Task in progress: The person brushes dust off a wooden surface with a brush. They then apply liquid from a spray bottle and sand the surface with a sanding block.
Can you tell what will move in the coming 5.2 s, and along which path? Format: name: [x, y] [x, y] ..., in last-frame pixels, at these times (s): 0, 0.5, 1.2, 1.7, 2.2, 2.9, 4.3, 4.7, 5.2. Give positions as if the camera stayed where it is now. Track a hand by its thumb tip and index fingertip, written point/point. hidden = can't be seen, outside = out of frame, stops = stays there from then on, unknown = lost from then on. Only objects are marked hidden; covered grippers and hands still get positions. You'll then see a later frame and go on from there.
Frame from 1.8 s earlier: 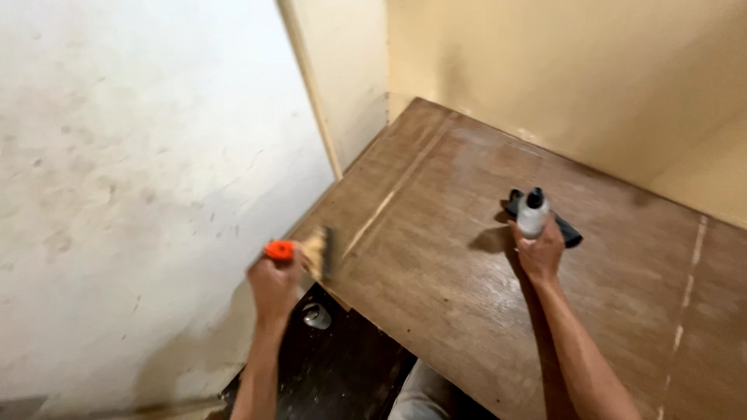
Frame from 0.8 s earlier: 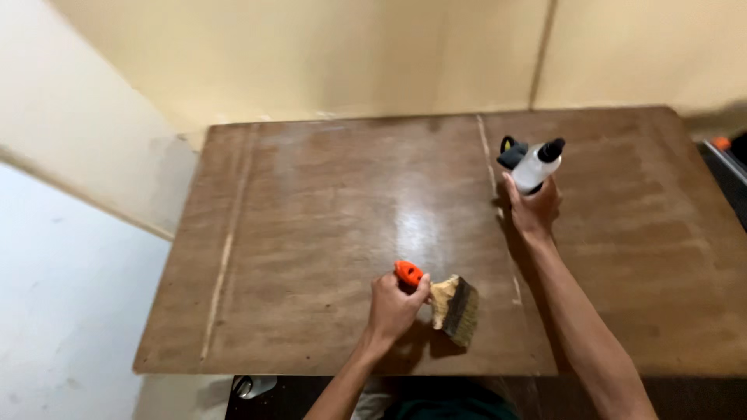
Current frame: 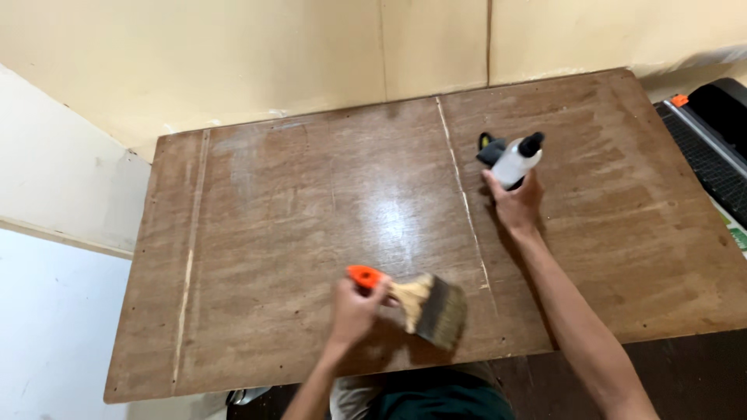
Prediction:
wide paintbrush with orange-tipped handle: [412, 301] [191, 286] [312, 264] [480, 234] outside outside [602, 156] [614, 112] [588, 127]
white spray bottle with black nozzle: [516, 162] [453, 160] [366, 182] [375, 179] stops
dark gray cloth with yellow underside: [496, 155] [435, 155] [387, 173] stops
left hand: [388, 278]/[390, 287] [172, 286]/[177, 298] [298, 258]/[295, 255] [494, 228]/[473, 229] [508, 234]/[501, 229] [566, 221]/[558, 222] [470, 177]/[472, 181] [459, 168]/[463, 173] [474, 179]/[473, 182]
right hand: [485, 173]/[513, 159] [427, 171]/[438, 159] [355, 203]/[372, 166] [476, 245]/[477, 225] outside outside [614, 141]/[633, 140] [619, 106]/[625, 109] [605, 118]/[611, 123]

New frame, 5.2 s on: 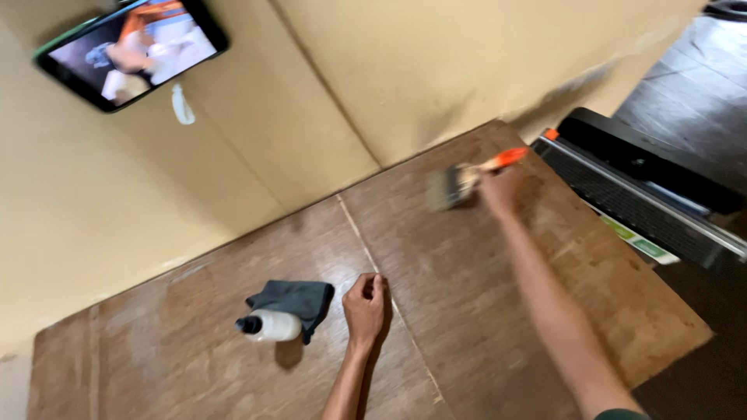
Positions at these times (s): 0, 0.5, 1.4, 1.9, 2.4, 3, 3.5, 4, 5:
wide paintbrush with orange-tipped handle: [469, 178] [470, 148] [487, 144] [550, 171] [617, 226] [641, 303] [707, 327] [544, 288] outside
left hand: [378, 276]/[380, 277] [376, 272]/[375, 274] [374, 276]/[373, 278] [379, 277]/[377, 279] [380, 276]/[378, 277] [478, 281]/[475, 274] [469, 282]/[467, 276] [461, 302]/[446, 281] outside
right hand: [479, 168]/[486, 170] [474, 145]/[480, 145] [495, 139]/[498, 140] [551, 171]/[556, 170] [613, 216]/[613, 218] [638, 289]/[644, 284] [718, 316]/[725, 324] [552, 279]/[551, 268] outside

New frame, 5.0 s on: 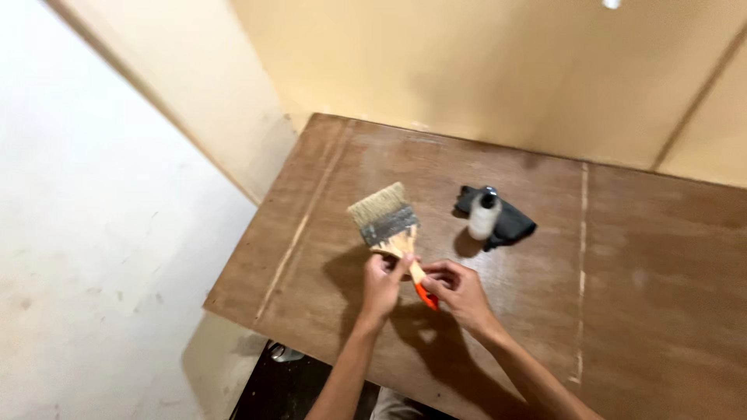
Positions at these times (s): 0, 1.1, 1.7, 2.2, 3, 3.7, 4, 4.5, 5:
wide paintbrush with orange-tipped handle: [394, 239] [318, 243] stops
white spray bottle with black nozzle: [483, 216] [483, 216] [493, 214] [427, 205] [438, 216] stops
dark gray cloth with yellow underside: [502, 219] [503, 212] [514, 220] [570, 243] [551, 260] [562, 262] [556, 270] [549, 270] [549, 270]
left hand: [410, 255]/[411, 254] [349, 236]/[341, 240] [510, 219]/[486, 193] [447, 207]/[424, 194] [554, 285]/[531, 247] [525, 250]/[526, 235] [496, 248]/[483, 216] [492, 266]/[502, 260] [492, 268]/[492, 266]
right hand: [426, 280]/[424, 270] [510, 214]/[515, 194] [504, 230]/[510, 216] [629, 251]/[583, 230] [573, 294]/[565, 280] [599, 282]/[578, 278] [651, 288]/[670, 276] [597, 308]/[599, 300] [600, 308]/[604, 304]

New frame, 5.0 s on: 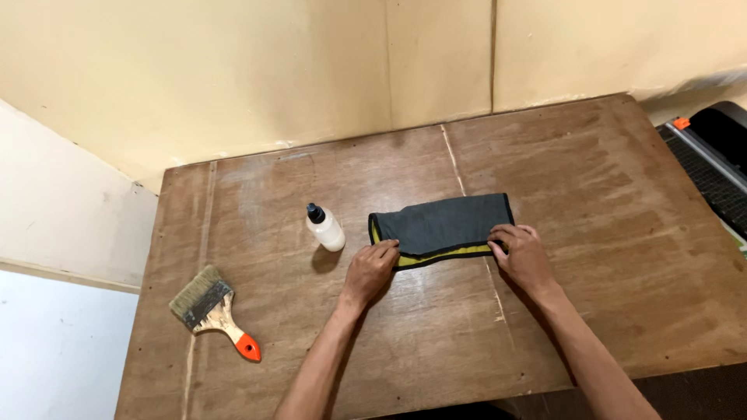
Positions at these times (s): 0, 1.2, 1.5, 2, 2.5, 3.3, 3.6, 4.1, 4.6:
dark gray cloth with yellow underside: [441, 230] [437, 233] [438, 231] [437, 231] [440, 233] [471, 229] [481, 231] stops
left hand: [395, 251]/[395, 249] [395, 266]/[386, 257] [411, 230]/[403, 204] [409, 232]/[388, 208] [388, 231]/[373, 212] [446, 202]/[438, 206] [461, 209]/[454, 203] [461, 231]/[453, 217] [460, 223]/[442, 216]
right hand: [490, 243]/[492, 238] [484, 254]/[488, 247] [424, 237]/[419, 211] [457, 227]/[473, 193] [484, 221]/[501, 193] [467, 219]/[453, 213] [499, 214]/[499, 205] [513, 210]/[519, 204] [504, 219]/[515, 217]

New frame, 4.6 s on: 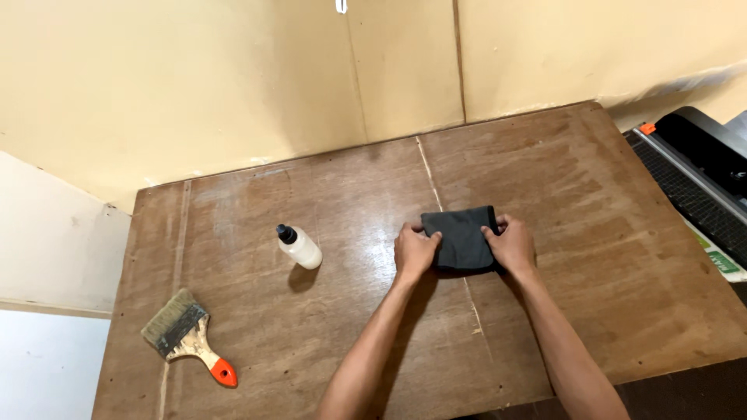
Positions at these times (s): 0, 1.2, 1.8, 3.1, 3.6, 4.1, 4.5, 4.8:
white spray bottle with black nozzle: [300, 247] [293, 246] [347, 239] [382, 232] [336, 245] [342, 251] [412, 231] [444, 223]
dark gray cloth with yellow underside: [460, 239] [434, 232] [502, 216] [496, 220] [499, 219] [500, 220] [492, 221] [526, 218]
left hand: [439, 233]/[421, 227] [317, 237]/[253, 232] [354, 226]/[311, 202] [395, 214]/[390, 180] [345, 230]/[338, 198] [347, 242]/[342, 201] [426, 220]/[425, 187] [459, 215]/[461, 180]
right hand: [482, 227]/[493, 225] [447, 221]/[432, 218] [524, 207]/[510, 198] [519, 211]/[506, 202] [521, 209]/[508, 199] [522, 211]/[509, 200] [515, 213]/[501, 204] [551, 215]/[537, 202]

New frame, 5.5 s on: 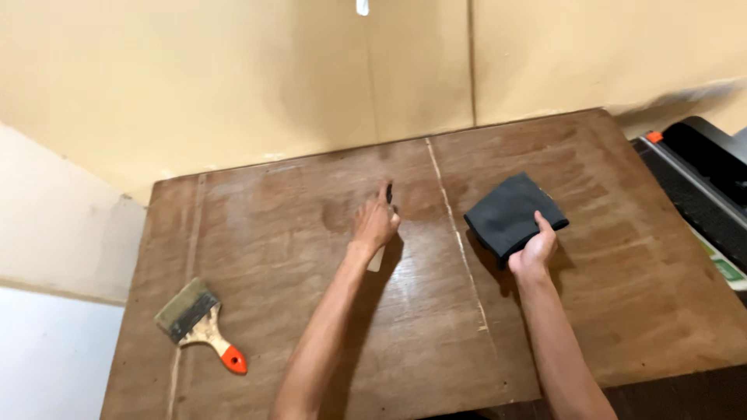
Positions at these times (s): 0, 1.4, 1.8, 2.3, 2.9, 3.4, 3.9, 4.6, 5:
white spray bottle with black nozzle: [381, 229] [266, 266] stops
dark gray cloth with yellow underside: [514, 216] [403, 190] [353, 225] [349, 201] [341, 174] [357, 203] [365, 217] [377, 237] [367, 195]
left hand: [393, 211]/[387, 180] [304, 247]/[243, 246] [358, 244]/[351, 219] [355, 211]/[345, 189] [347, 184]/[336, 166] [364, 218]/[352, 195] [373, 241]/[361, 218] [380, 244]/[367, 222] [369, 203]/[359, 183]
right hand: [537, 212]/[525, 199] [398, 200]/[400, 190] [366, 245]/[364, 217] [359, 214]/[359, 188] [349, 186]/[350, 165] [369, 219]/[368, 193] [387, 241]/[387, 226] [381, 245]/[381, 218] [372, 201]/[371, 177]

